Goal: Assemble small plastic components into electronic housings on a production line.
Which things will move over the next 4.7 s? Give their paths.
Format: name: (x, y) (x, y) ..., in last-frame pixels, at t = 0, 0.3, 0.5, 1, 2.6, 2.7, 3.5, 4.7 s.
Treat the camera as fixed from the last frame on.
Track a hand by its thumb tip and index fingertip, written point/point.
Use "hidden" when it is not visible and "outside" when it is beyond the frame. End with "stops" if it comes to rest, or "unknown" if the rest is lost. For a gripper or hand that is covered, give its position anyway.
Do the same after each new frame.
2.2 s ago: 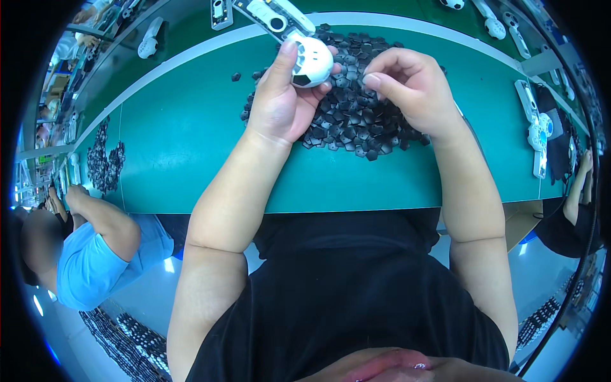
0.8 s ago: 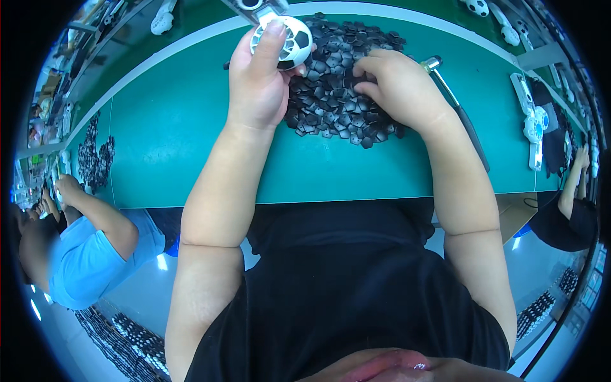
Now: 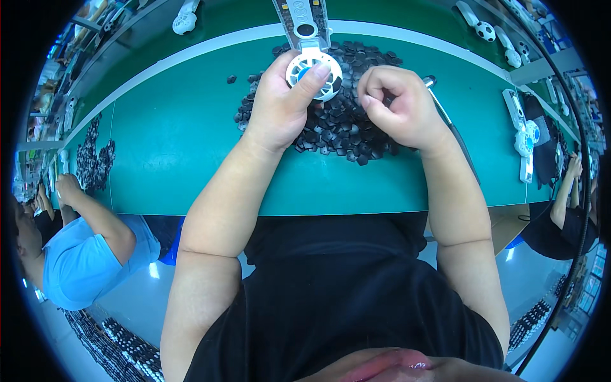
white soccer-ball mini fan housing: (309, 50) (312, 51) (312, 53) (327, 59) (356, 95) (358, 97) (353, 85) (354, 93)
black pentagon plastic piece: hidden (359, 86) (372, 91) (352, 85) (353, 88) (358, 85) (357, 99) (354, 108)
left hand: (324, 62)/(328, 58) (329, 66)/(330, 61) (327, 72)/(328, 63) (342, 97)/(340, 66) (351, 130)/(342, 83) (352, 135)/(346, 86) (354, 128)/(348, 84) (367, 130)/(355, 92)
right hand: (363, 104)/(378, 103) (363, 92)/(372, 87) (368, 93)/(375, 93) (354, 97)/(355, 82) (364, 92)/(356, 80) (365, 91)/(357, 79) (359, 103)/(375, 95) (363, 97)/(369, 97)

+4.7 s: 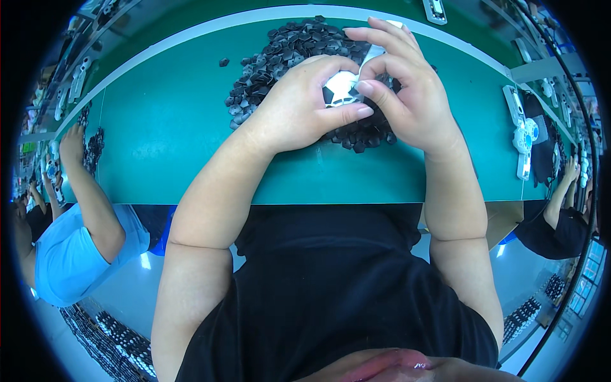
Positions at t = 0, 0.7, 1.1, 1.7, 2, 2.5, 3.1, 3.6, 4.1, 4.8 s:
white soccer-ball mini fan housing: (355, 76) (364, 69) (318, 50) (351, 41) (357, 70) (346, 59) (344, 56) (343, 51) (352, 59) (346, 56)
white soccer-ball mini fan housing: (434, 10) (434, 10) (434, 10) (481, 60) (479, 78) (481, 88) stops
black pentagon plastic piece: (355, 91) (339, 99) (303, 58) hidden hidden hidden hidden hidden hidden hidden
black pentagon plastic piece: hidden hidden hidden hidden hidden hidden (383, 134) (389, 133) (354, 73) (331, 75)
left hand: (367, 114)/(356, 75) (349, 100)/(352, 65) (322, 72)/(320, 55) (341, 62)/(332, 42) (347, 74)/(334, 42) (338, 59)/(341, 45) (332, 54)/(338, 46) (348, 76)/(339, 49) (355, 95)/(343, 54) (342, 87)/(333, 54)
right hand: (364, 80)/(371, 80) (345, 93)/(339, 38) (371, 48)/(373, 36) (488, 83)/(490, 59) (468, 110)/(470, 92) (385, 136)/(379, 125) (387, 136)/(388, 129) (397, 140)/(400, 135) (361, 75)/(360, 60) (368, 59)/(387, 18)

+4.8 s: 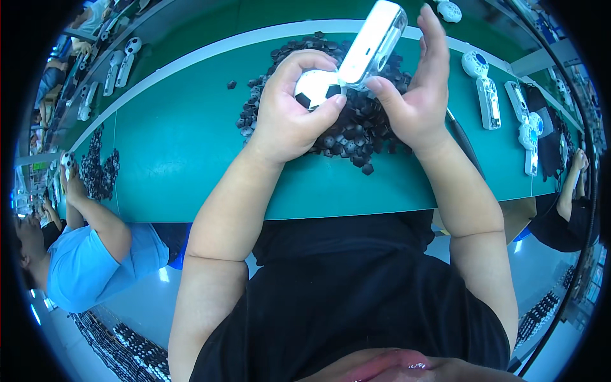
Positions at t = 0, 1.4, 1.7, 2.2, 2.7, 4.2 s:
white soccer-ball mini fan housing: (347, 69) (147, 45) stops
white soccer-ball mini fan housing: (484, 89) (411, 28) (277, 82) (291, 118) (299, 116) (310, 122)
black pentagon plastic piece: hidden hidden hidden hidden (348, 71) (327, 94)
left hand: (345, 102)/(333, 71) outside (248, 27)/(263, 32) (287, 63)/(307, 66) (307, 72)/(313, 67) (317, 96)/(319, 66)
right hand: (365, 75)/(379, 31) (423, 73)/(437, 36) (329, 99)/(325, 62) (354, 81)/(361, 74) (350, 77)/(356, 76) (324, 93)/(304, 64)

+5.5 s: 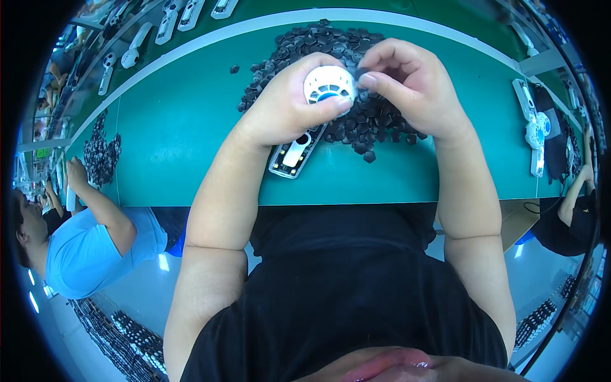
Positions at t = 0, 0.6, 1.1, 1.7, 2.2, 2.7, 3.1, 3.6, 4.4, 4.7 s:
white soccer-ball mini fan housing: (313, 117) (324, 127) (312, 118) (313, 126) (314, 132) (218, 115) (291, 18) (277, 31) (290, 44) (292, 50)
black pentagon plastic piece: (359, 78) (357, 109) (346, 95) (355, 90) (345, 109) (306, 78) (278, 59) (284, 69) hidden hidden
black pentagon plastic piece: hidden hidden hidden hidden hidden hidden hidden (373, 160) (339, 84) (340, 90)
left hand: (348, 102)/(339, 72) (358, 137)/(353, 99) (349, 122)/(342, 79) unknown
right hand: (366, 73)/(364, 68) (355, 110)/(360, 95) (349, 96)/(357, 82) (358, 99)/(363, 86) (341, 109)/(346, 90) (361, 146)/(366, 132) (371, 165)/(379, 156) (379, 167)/(382, 157) (340, 88)/(348, 88) (339, 88)/(349, 85)

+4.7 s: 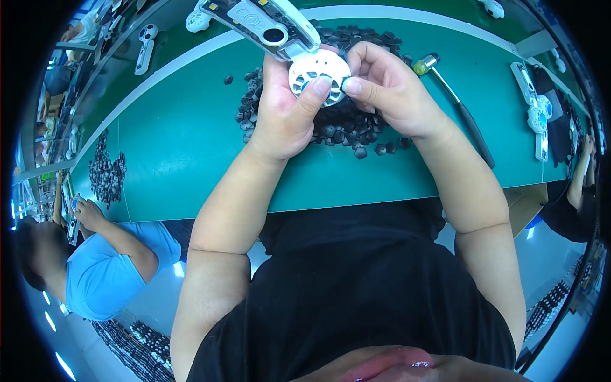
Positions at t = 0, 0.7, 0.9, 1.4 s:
white soccer-ball mini fan housing: (291, 48) (305, 48) (301, 48) (312, 50)
black pentagon plastic piece: (345, 85) (339, 72) (337, 72) hidden
black pentagon plastic piece: hidden hidden (380, 134) (386, 76)
left hand: (320, 77)/(310, 41) (306, 60)/(313, 30) (308, 61)/(312, 28) (334, 79)/(330, 41)
right hand: (344, 83)/(353, 79) (391, 155)/(389, 145) (395, 148)/(389, 139) (387, 79)/(392, 78)

